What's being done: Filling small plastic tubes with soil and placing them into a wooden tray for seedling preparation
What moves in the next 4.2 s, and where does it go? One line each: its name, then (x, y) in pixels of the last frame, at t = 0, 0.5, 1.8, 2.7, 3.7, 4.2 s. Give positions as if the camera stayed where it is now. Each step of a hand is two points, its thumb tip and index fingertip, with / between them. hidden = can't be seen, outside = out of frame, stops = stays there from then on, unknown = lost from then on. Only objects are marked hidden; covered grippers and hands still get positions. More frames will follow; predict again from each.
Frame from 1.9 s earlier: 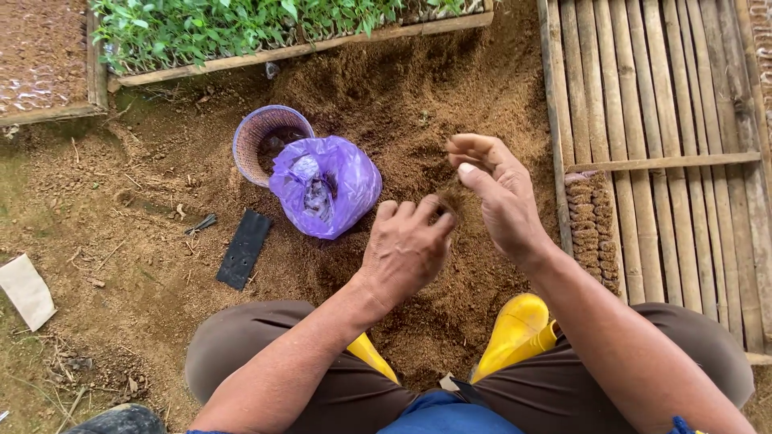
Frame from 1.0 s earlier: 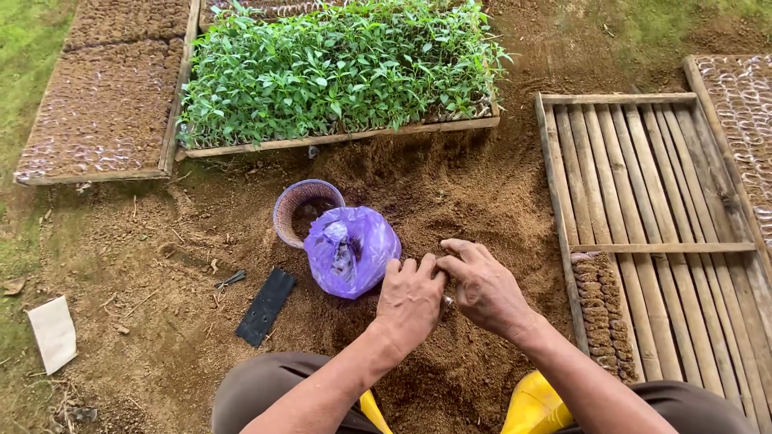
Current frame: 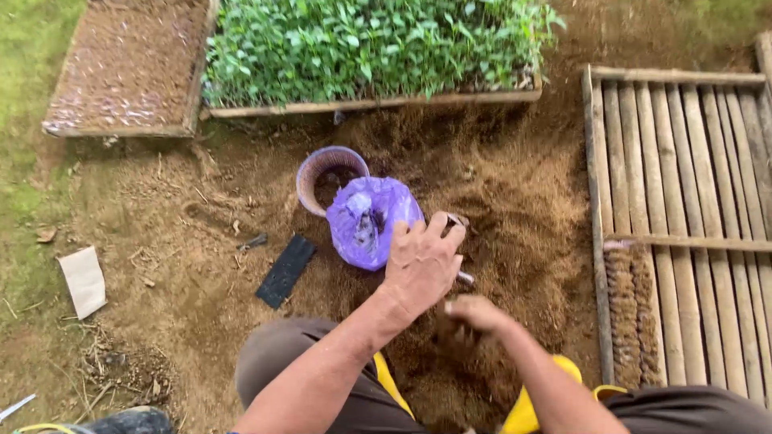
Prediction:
small clear plastic tube: (455, 223) (490, 256) (479, 252) (483, 241) (477, 248) (475, 249)
left hand: (458, 259)/(453, 244) (485, 286)/(491, 265) (474, 281)/(479, 257) (470, 251)/(486, 223) (498, 269)/(495, 238) (488, 267)/(493, 237)
right hand: (444, 308)/(452, 314) (566, 198)/(550, 225) (516, 256)/(479, 253) (488, 252)/(481, 245) (520, 226)/(501, 217) (528, 231)/(501, 217)

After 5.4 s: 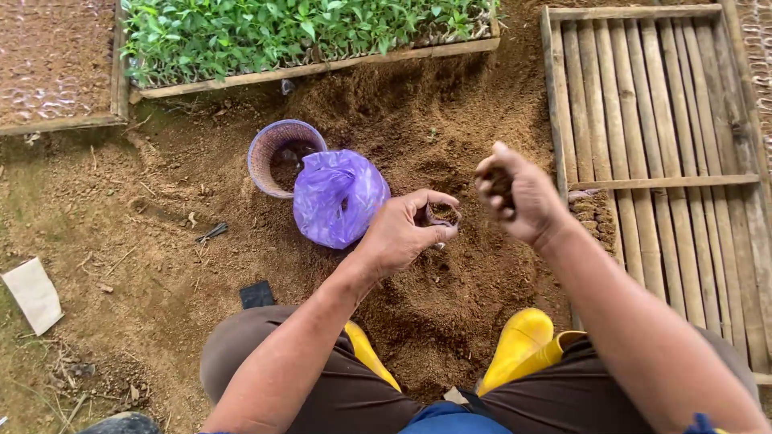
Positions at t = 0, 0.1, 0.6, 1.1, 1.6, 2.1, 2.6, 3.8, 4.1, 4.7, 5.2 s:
small clear plastic tube: (442, 216) (450, 221) (462, 239) (463, 236) (445, 216) (439, 219) (429, 229) (436, 232) (435, 228) (449, 221) (735, 299)
left hand: (454, 236)/(456, 204) (458, 242)/(460, 210) (475, 259)/(477, 234) (479, 258)/(482, 236) (460, 235)/(462, 212) (458, 239)/(460, 219) (454, 237)/(458, 224) (458, 244)/(454, 179) (436, 245)/(446, 172) (445, 258)/(445, 174) (443, 255)/(440, 197)
right hand: (495, 146)/(484, 172) (527, 132)/(511, 164) (494, 152)/(491, 194) (495, 156)/(478, 193) (485, 230)/(443, 192) (474, 233)/(426, 196) (470, 240)/(424, 210) (473, 202)/(467, 184) (443, 249)/(443, 218) (469, 224)/(465, 220) (721, 300)/(725, 292)

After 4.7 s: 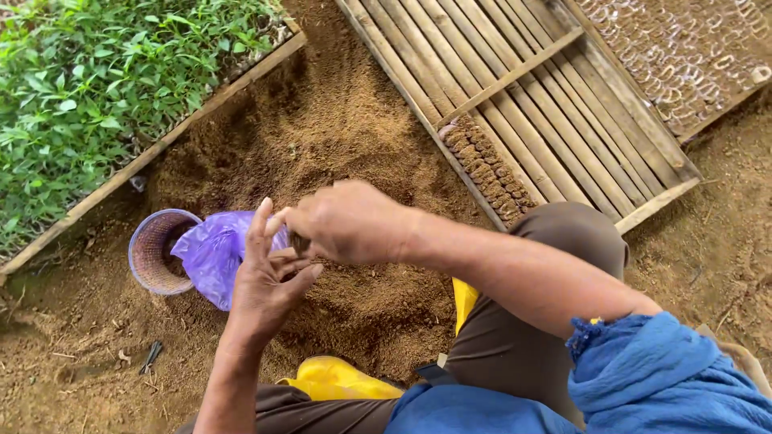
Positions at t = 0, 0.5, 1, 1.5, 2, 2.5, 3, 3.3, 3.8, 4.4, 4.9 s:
small clear plastic tube: (298, 239) (588, 152) (560, 217) (550, 223) (546, 224) hidden hidden hidden hidden hidden hidden
small clear plastic tube: hidden (351, 243) (351, 243) (351, 243) (351, 243) (351, 243) (351, 243) (351, 243) (344, 245) (295, 225) (289, 220)
left hand: (317, 272)/(267, 200) (316, 268)/(287, 218) (345, 288)/(323, 245) (349, 287)/(329, 248) (350, 288)/(329, 251) (300, 278)/(281, 248) (262, 266)/(233, 233) (266, 240)/(246, 214) (233, 244)/(213, 219) (291, 253)/(285, 226) (285, 233)/(284, 229)
right hand: (314, 232)/(310, 229) (578, 159)/(580, 150) (560, 215)/(561, 210) (574, 225)/(540, 212) (577, 228)/(540, 217) (567, 221)/(553, 199) (467, 140)/(447, 119) (360, 178)/(348, 181) (349, 248)/(353, 249) (308, 228)/(279, 215) (292, 237)/(282, 224)

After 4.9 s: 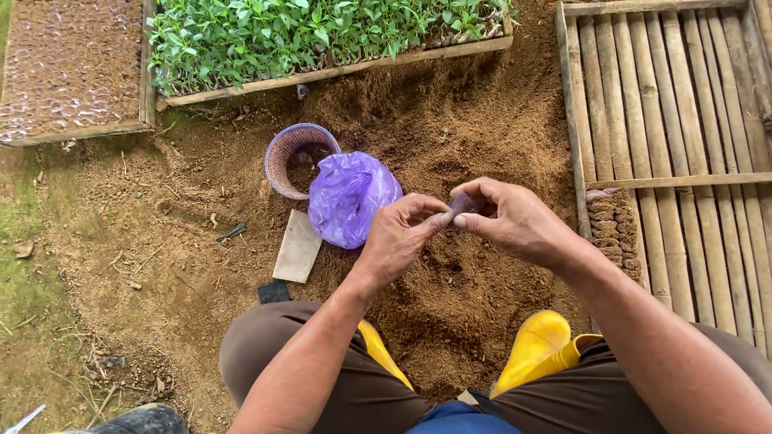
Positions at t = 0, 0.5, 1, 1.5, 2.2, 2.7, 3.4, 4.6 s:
small clear plastic tube: (461, 206) (454, 202) (435, 213) (449, 198) (447, 206) (451, 209) (450, 200) (452, 201)
left hand: (451, 215)/(451, 211) (448, 212)/(443, 209) (433, 199)/(434, 208) (433, 209)/(435, 193) (443, 213)/(443, 197) (441, 214)/(443, 212) (444, 207)/(437, 200) (439, 209)/(446, 190)
right hand: (457, 222)/(451, 206) (454, 207)/(455, 211) (444, 222)/(438, 203) (456, 192)/(451, 203) (453, 205)/(450, 214) (453, 205)/(448, 213) (456, 199)/(454, 190) (459, 198)/(453, 186)

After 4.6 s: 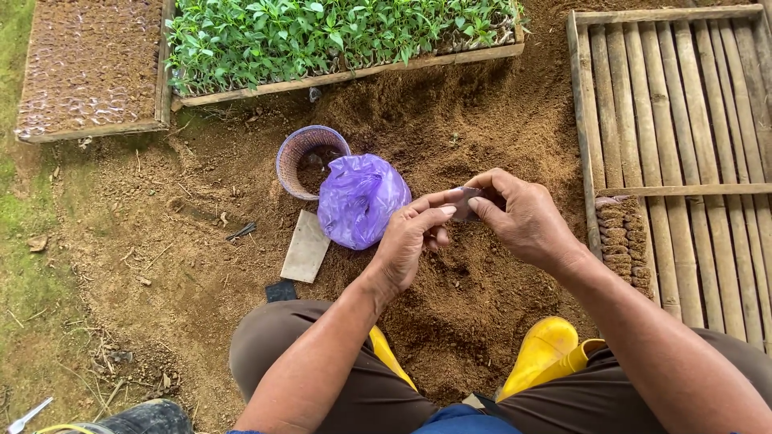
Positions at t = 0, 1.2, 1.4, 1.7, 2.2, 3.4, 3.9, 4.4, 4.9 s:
small clear plastic tube: (464, 203) (445, 199) (434, 195) (443, 197) (439, 205) (458, 222) (451, 222) (453, 225) (447, 218)
left hand: (452, 211)/(459, 192) (445, 226)/(451, 201) (437, 225)/(440, 198) (443, 230)/(447, 198) (439, 233)/(445, 206) (453, 259)/(463, 225) (448, 253)/(459, 223) stops
right hand: (472, 200)/(466, 188) (492, 219)/(507, 196) (470, 226)/(488, 208) (450, 263)/(461, 250) (497, 165)/(484, 178) (476, 162)/(474, 201) (478, 204)/(454, 202) (481, 224)/(457, 228) (478, 223)/(455, 202)

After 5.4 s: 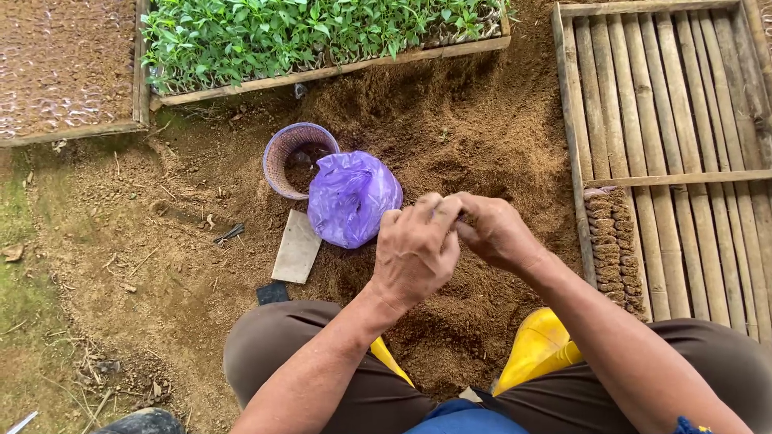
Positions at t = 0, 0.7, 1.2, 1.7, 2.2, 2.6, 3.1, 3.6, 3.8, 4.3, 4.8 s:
small clear plastic tube: (458, 215) (453, 210) (448, 215) (446, 210) (437, 208) (445, 214) (471, 237) (479, 244) (471, 246) (470, 246) (457, 229)
left hand: (448, 230)/(459, 205) (469, 233)/(463, 195) (468, 233)/(467, 203) (458, 230)/(465, 200) (453, 228)/(455, 196) (457, 231)/(461, 201) (481, 257)/(484, 229) (493, 259)/(490, 236) (488, 259)/(485, 242) (490, 262)/(484, 248) (473, 247)/(472, 232)
right hand: (453, 224)/(441, 207) (447, 225)/(448, 204) (499, 209)/(454, 201) (490, 189)/(467, 183) (441, 283)/(449, 268) (466, 191)/(457, 207) (535, 141)/(528, 183) (502, 155)/(503, 209) (497, 158)/(497, 214) (500, 168)/(491, 227) (496, 239)/(446, 209)

